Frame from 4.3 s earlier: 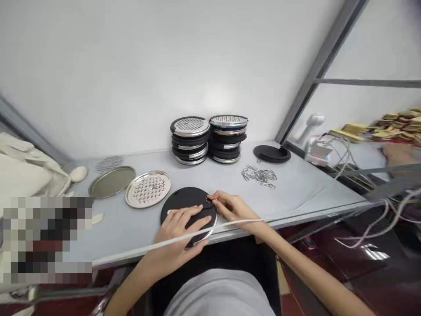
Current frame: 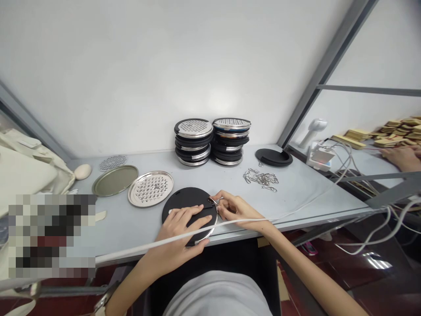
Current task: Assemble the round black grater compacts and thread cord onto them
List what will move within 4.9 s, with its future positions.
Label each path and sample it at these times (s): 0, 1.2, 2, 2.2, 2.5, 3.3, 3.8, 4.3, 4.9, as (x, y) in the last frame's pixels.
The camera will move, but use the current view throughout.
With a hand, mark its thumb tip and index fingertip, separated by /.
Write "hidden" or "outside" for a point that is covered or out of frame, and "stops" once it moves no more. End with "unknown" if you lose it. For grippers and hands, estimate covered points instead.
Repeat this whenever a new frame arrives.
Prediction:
small metal hook clip: (215, 201) (216, 198) (221, 199) (221, 200) (224, 198) (220, 199) (218, 201) (212, 200) (211, 200)
right hand: (217, 208)/(212, 204) (218, 200)/(219, 201) (220, 202)/(225, 204) (219, 204)/(224, 205) (220, 200)/(221, 201) (221, 194)/(217, 201) (216, 198)/(217, 200) (215, 201)/(214, 200) (215, 202)/(217, 204)

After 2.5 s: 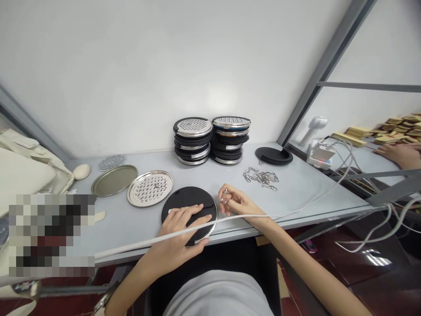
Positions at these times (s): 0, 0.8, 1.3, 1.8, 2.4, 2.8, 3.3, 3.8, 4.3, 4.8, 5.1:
small metal hook clip: (223, 197) (219, 199) (218, 200) (212, 199) stops
right hand: (220, 200)/(220, 200) (220, 194)/(216, 201) (216, 197)/(216, 200) (214, 200)/(214, 199) (214, 201)/(216, 203) (214, 202)/(211, 198) (215, 203)/(211, 197) (214, 204)/(211, 196) (214, 206)/(210, 196) (215, 204)/(209, 197) (215, 203)/(211, 192)

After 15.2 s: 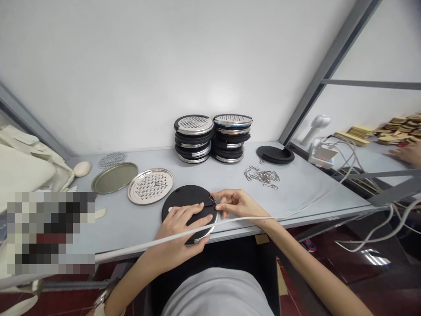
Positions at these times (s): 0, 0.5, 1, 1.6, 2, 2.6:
left hand: (202, 235)/(213, 218) (202, 235)/(213, 219) (203, 235)/(214, 219) (204, 237)/(213, 221) (204, 236)/(213, 220) (204, 210)/(212, 199)
right hand: (216, 208)/(209, 197) (217, 207)/(209, 198) (217, 205)/(209, 200) (217, 204)/(218, 206) (217, 201)/(223, 208) (215, 203)/(220, 206)

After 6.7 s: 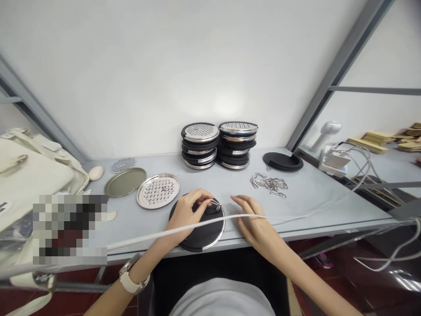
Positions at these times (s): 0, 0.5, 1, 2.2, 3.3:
small metal hook clip: (215, 204) (216, 206) (227, 201) (218, 205) (220, 207)
left hand: (209, 201)/(214, 201) (210, 202)/(214, 200) (211, 212)/(217, 210) stops
right hand: (238, 216)/(230, 201) (218, 204)/(220, 210) (230, 197)/(231, 204) (221, 205)/(219, 204) (223, 212)/(219, 207)

